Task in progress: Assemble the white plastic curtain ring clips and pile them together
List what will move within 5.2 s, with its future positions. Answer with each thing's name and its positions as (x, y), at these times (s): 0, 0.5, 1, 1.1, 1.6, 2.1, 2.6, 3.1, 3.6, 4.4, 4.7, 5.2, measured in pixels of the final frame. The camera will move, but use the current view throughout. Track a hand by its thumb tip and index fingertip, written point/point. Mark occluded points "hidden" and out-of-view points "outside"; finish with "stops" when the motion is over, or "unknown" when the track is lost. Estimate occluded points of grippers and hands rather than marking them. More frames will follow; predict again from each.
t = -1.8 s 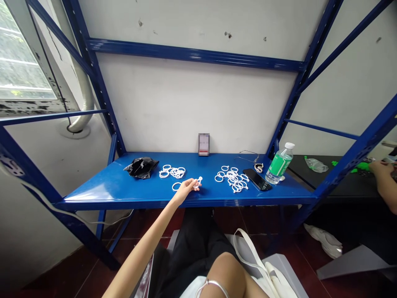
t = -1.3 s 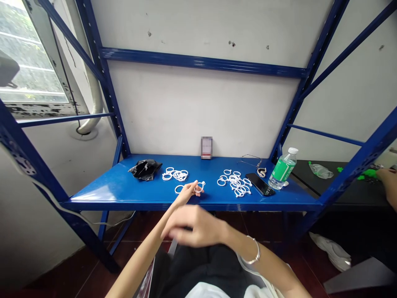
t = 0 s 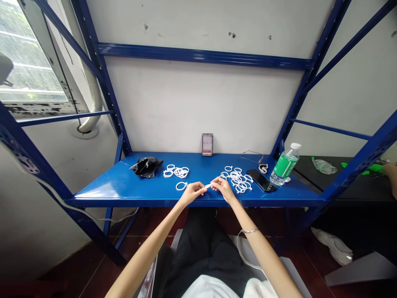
white plastic curtain ring clip: (206, 186) (204, 186) (204, 185) (204, 184) (204, 186) (204, 185) (203, 185) (203, 187) (203, 187) (204, 187) (204, 188) (229, 170)
left hand: (208, 188)/(206, 191) (202, 180)/(202, 190) (207, 190)/(206, 180) (208, 191)/(206, 180) (207, 190)/(206, 181) (206, 189)/(205, 178) (207, 189)/(204, 180) (207, 190)/(204, 181) (207, 190)/(203, 182) (208, 189)/(204, 182) (208, 190)/(205, 185) (187, 189)/(186, 184)
right hand: (211, 183)/(211, 183) (208, 186)/(207, 183) (209, 186)/(209, 184) (208, 186)/(208, 184) (209, 187)/(206, 185) (210, 185)/(208, 185) (209, 186)/(208, 187) (210, 186)/(208, 189) (209, 186)/(209, 191) (209, 187)/(207, 187) (208, 189)/(204, 185) (227, 173)/(225, 173)

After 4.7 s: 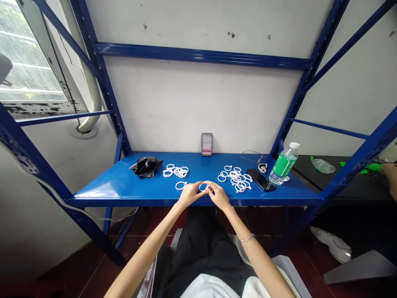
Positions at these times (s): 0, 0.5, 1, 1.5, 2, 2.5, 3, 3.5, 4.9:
white plastic curtain ring clip: (203, 187) (228, 169) hidden hidden hidden hidden hidden hidden hidden
white plastic curtain ring clip: (180, 185) (182, 184) (189, 185) (202, 186) stops
left hand: (208, 189)/(204, 184) (187, 188)/(185, 183) (188, 186)/(188, 187) (201, 183)/(201, 188) (203, 183)/(204, 183) (208, 189)/(206, 182) stops
right hand: (208, 189)/(203, 184) (227, 172)/(224, 172) (220, 176)/(216, 172) (206, 187)/(202, 179) (207, 184)/(205, 183) stops

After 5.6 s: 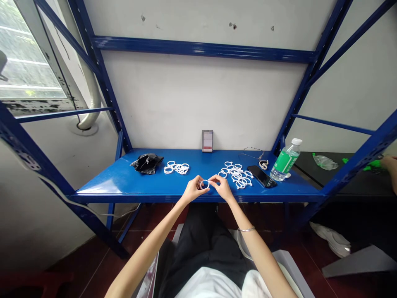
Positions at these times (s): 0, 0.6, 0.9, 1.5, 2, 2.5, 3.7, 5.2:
white plastic curtain ring clip: (205, 184) (205, 184) (205, 185) (204, 181) (205, 182) (205, 182) (214, 172) hidden
left hand: (210, 189)/(204, 184) (210, 189)/(204, 184) (210, 189)/(205, 184) (209, 185)/(206, 176) (210, 187)/(207, 180) (211, 187)/(206, 181) (186, 177)/(187, 176) (206, 184)/(206, 173)
right hand: (209, 180)/(208, 182) (209, 181)/(209, 183) (210, 181)/(209, 183) (210, 180)/(208, 179) (210, 180)/(209, 181) (210, 180)/(211, 183) (218, 174)/(217, 174) (207, 181)/(207, 180)

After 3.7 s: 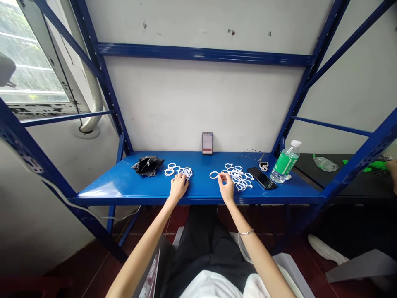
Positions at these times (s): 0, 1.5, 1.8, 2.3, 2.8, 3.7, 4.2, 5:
left hand: (186, 180)/(187, 178) (206, 187)/(206, 175) (208, 189)/(206, 180) (208, 190)/(205, 182) (207, 188)/(205, 178) stops
right hand: (219, 176)/(218, 176) (207, 183)/(208, 182) stops

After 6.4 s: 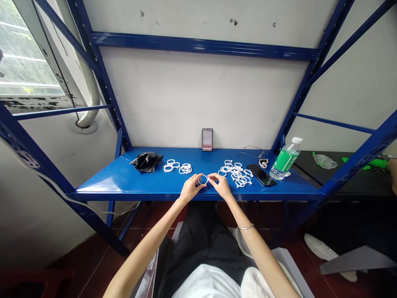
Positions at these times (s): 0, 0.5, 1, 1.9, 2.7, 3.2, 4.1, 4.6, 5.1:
white plastic curtain ring clip: (203, 179) (204, 180) (204, 181) (203, 180) (211, 172) (231, 171) hidden hidden hidden
white plastic curtain ring clip: hidden hidden hidden hidden hidden (187, 171) (201, 185) stops
left hand: (206, 184)/(205, 175) (206, 184)/(205, 175) (206, 186)/(205, 176) (205, 184)/(205, 174) (181, 176)/(183, 175) (190, 174)/(190, 175) (201, 179)/(200, 187) (206, 185)/(203, 177) (206, 187)/(202, 179)
right hand: (208, 179)/(207, 177) (209, 179)/(209, 180) (209, 179)/(211, 182) (209, 179)/(207, 178) (215, 174)/(216, 175) (229, 170)/(229, 172) (205, 182)/(200, 177) (205, 179)/(204, 179) (206, 179)/(204, 180)

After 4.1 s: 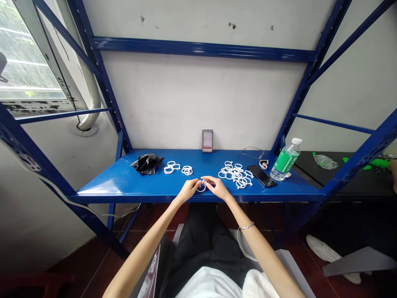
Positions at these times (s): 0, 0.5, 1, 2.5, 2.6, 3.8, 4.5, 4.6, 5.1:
left hand: (202, 180)/(200, 188) (206, 187)/(203, 178) (207, 188)/(203, 180) (206, 185)/(204, 176) stops
right hand: (205, 183)/(200, 178) (206, 181)/(204, 181) (206, 181)/(205, 182) (209, 179)/(207, 180) stops

